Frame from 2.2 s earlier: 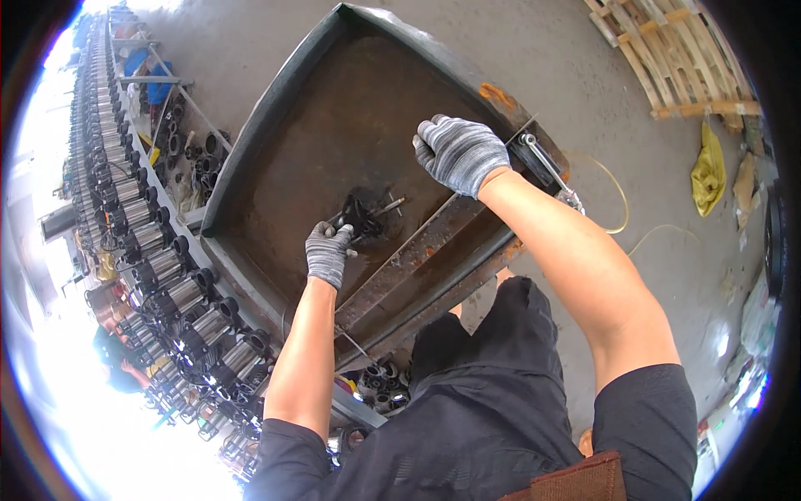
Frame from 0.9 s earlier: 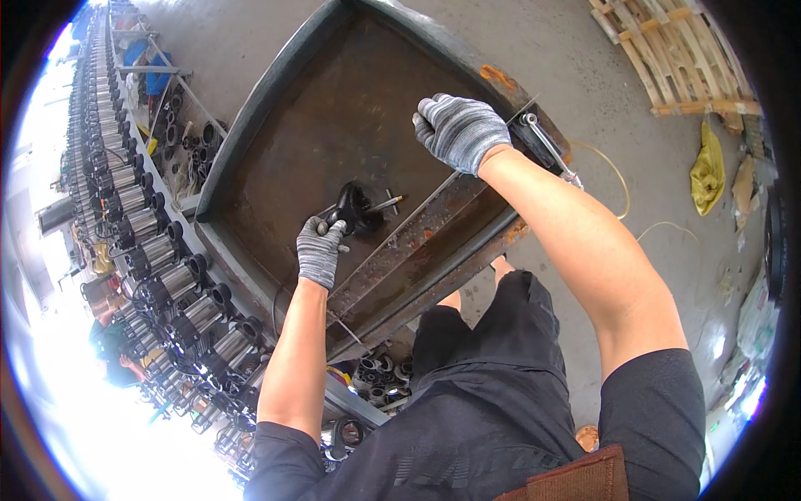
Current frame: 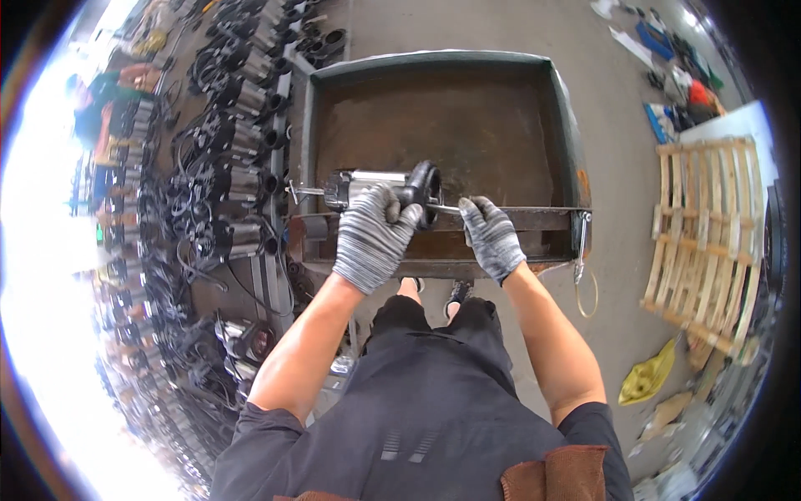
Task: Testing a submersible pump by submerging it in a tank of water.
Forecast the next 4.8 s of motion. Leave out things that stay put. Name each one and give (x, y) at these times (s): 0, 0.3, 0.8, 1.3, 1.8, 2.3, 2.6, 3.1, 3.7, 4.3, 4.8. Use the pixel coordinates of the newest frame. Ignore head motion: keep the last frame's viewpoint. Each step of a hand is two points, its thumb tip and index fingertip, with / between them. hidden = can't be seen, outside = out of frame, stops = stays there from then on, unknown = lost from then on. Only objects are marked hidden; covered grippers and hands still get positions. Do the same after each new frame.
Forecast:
steel and black submersible pump: (379, 190) (383, 242) (403, 249) (409, 250) (410, 250) (414, 247) (412, 249) (410, 250) (407, 249) (408, 247) (398, 243)
T-handle test fitting with brass tip: (451, 209) (461, 243) (472, 253) (480, 254) (483, 258) (491, 255) (488, 259) (480, 260) (483, 255) (474, 256) (473, 247)
T-handle steel test fitting: (304, 192) (302, 253) (300, 255) (331, 253) (330, 253) (329, 252) (331, 252) (335, 251) (323, 252) (311, 228) (311, 228)
left hand: (414, 207)/(391, 214) (435, 250)/(418, 255) (371, 252)/(357, 244) (327, 236)/(328, 251) (325, 246)/(328, 244) (327, 260)/(323, 249) (327, 234)/(331, 238) (327, 232)/(330, 245) (317, 238)/(322, 242) (292, 253)/(285, 242) (301, 265)/(306, 267)
right hand: (458, 205)/(461, 210) (466, 232)/(466, 241) (479, 240)/(481, 252) (483, 248)/(480, 246) (486, 253)/(481, 239) (487, 265)/(496, 254) (476, 263)/(489, 266) (487, 257)/(484, 246) (479, 264)/(476, 238) (478, 248)/(475, 240) (492, 241)/(485, 238)

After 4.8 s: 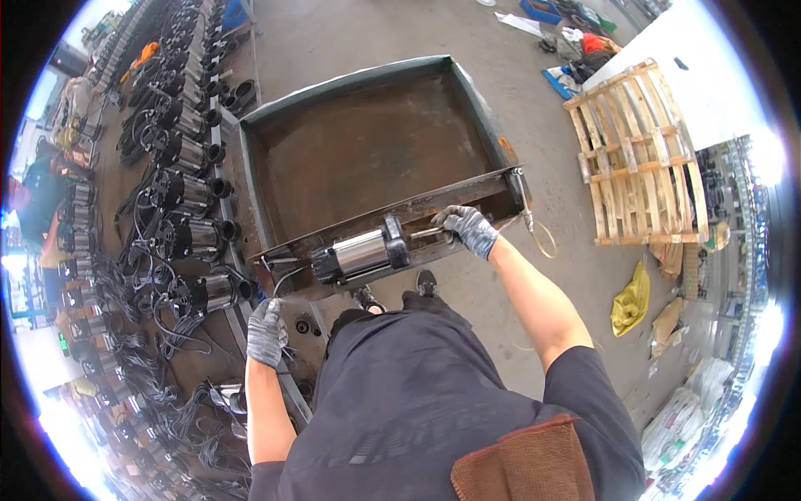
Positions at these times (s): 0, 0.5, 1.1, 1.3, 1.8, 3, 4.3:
steel and black submersible pump: (360, 252) (409, 225) (412, 224) (415, 223) (414, 223) (412, 225) (189, 236)
steel and black submersible pump: (230, 398) (230, 398) (230, 398) (230, 398) (230, 398) (230, 398) (211, 363)
T-handle test fitting with brass tip: (429, 233) (488, 210) (519, 201) (525, 200) hidden hidden hidden
left hand: (277, 301)/(283, 302) (324, 281)/(320, 276) (343, 275)/(345, 269) (345, 274)/(348, 269) (307, 260)/(308, 261) (297, 279)/(294, 278) (186, 383)/(160, 370)
right hand: (444, 221)/(437, 221) (506, 215)/(502, 210) (522, 207)/(524, 206) (524, 207)/(523, 204) (452, 213)/(452, 207) (449, 215)/(443, 207) (218, 351)/(233, 349)

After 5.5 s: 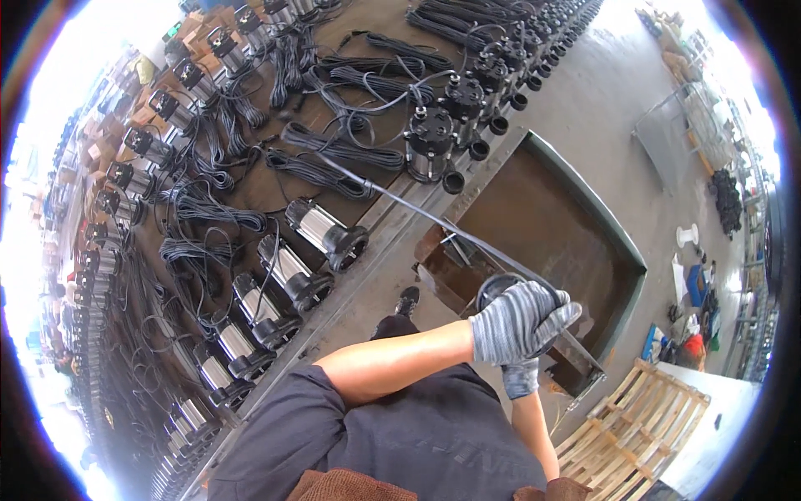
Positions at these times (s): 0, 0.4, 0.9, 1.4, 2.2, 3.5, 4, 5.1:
steel and black submersible pump: (503, 298) (515, 318) (500, 308) (489, 296) stops
T-handle test fitting with brass tip: hidden hidden hidden (569, 390) (531, 346) (527, 338) (520, 334) (520, 334)
left hand: (570, 312)/(552, 318) (472, 258)/(472, 274) (455, 276)/(450, 268) (468, 300)/(458, 268) stops
right hand: (529, 313)/(533, 296) (547, 340)/(552, 328) (533, 318)/(542, 315) (566, 386)/(567, 395) (539, 357)/(538, 353) (542, 338)/(527, 345) (537, 332)/(531, 325) (534, 328)/(523, 337)

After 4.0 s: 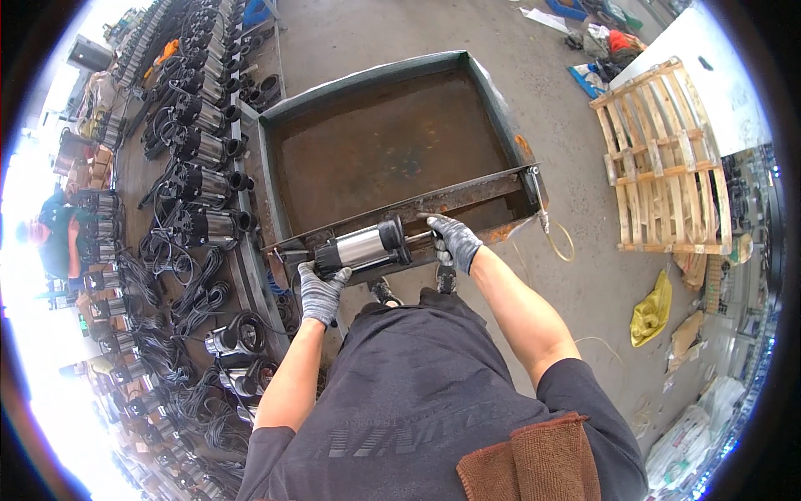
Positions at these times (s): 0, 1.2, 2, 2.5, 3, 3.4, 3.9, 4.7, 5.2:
metal air chuck with yellow hose: (538, 193) (538, 193) (538, 193) (538, 193) (538, 183) (534, 186) (503, 234) (460, 258) (468, 255)
right hand: (432, 219)/(422, 220) (427, 220)/(430, 235) (431, 229)/(426, 219) (421, 222)/(426, 235) (536, 188)/(558, 182) (525, 199)/(546, 197) (490, 197)/(489, 197) (450, 214)/(445, 223) (453, 228)/(451, 221)

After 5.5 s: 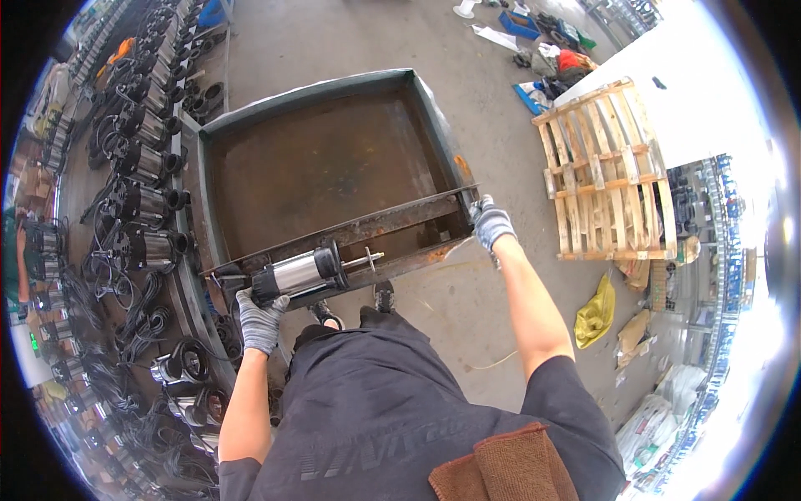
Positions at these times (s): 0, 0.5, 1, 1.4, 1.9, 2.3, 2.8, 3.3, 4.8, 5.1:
steel and black submersible pump: (297, 273) (311, 271) (320, 267) (326, 265) stops
T-handle test fitting with brass tip: (364, 261) (378, 256) hidden hidden hidden (430, 237) (426, 240) hidden (426, 239) hidden
T-handle steel test fitting: (229, 278) (229, 278) (236, 276) (241, 281) (236, 299) (241, 296) stops
left hand: (287, 297)/(258, 285) (274, 295)/(253, 287) (226, 264)/(227, 271) (236, 279)/(235, 282) (232, 295)/(234, 295) (235, 289)/(243, 295) (245, 288)/(253, 278) (253, 295)/(253, 284) (243, 291)/(253, 284) (251, 300)/(252, 282)
right hand: (472, 207)/(478, 208) (472, 185)/(484, 185) (335, 233)/(337, 230) (340, 232)/(340, 231) (341, 230)/(341, 232) (339, 228)/(347, 229) (337, 240)/(337, 240) stops

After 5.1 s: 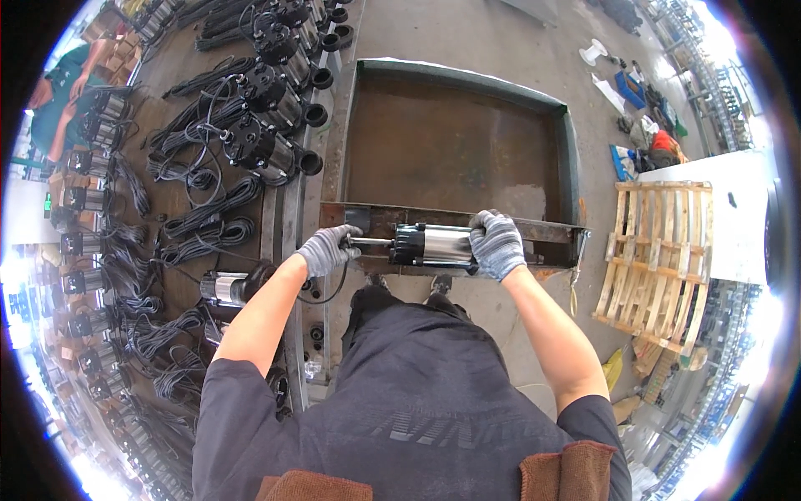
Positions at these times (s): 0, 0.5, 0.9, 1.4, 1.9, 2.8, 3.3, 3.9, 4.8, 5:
steel and black submersible pump: (443, 245) (443, 244) (443, 245) (440, 246) (438, 247) (423, 245) (410, 240) (441, 244) (444, 253) (444, 253)
T-handle test fitting with brass tip: hidden hidden hidden hidden hidden (500, 253) (473, 252) (498, 255) hidden hidden
T-handle steel test fitting: (365, 240) (364, 240) (366, 239) (367, 243) (363, 244) (356, 242) (341, 237) (348, 241) (359, 248) (360, 248)
metal air chuck with yellow hose: (581, 254) (581, 254) (581, 254) (581, 254) (581, 254) (581, 254) (573, 253) (436, 260) (328, 264) (327, 263)
left hand: (359, 248)/(365, 231) (350, 243)/(352, 231) (360, 227)/(355, 244) (357, 243)/(355, 240) (354, 256)/(347, 249) (343, 241)/(346, 230) (319, 255)/(318, 246) (410, 233)/(413, 220) (329, 222)/(334, 234) (330, 222)/(335, 235)
right hand: (477, 228)/(477, 226) (477, 228)/(476, 226) (477, 230)/(477, 227) (476, 230)/(475, 228) (476, 231)/(475, 228) (463, 230)/(465, 227) (563, 263)/(562, 270) (420, 289)/(409, 264) (472, 229)/(470, 225) (474, 229)/(471, 225)

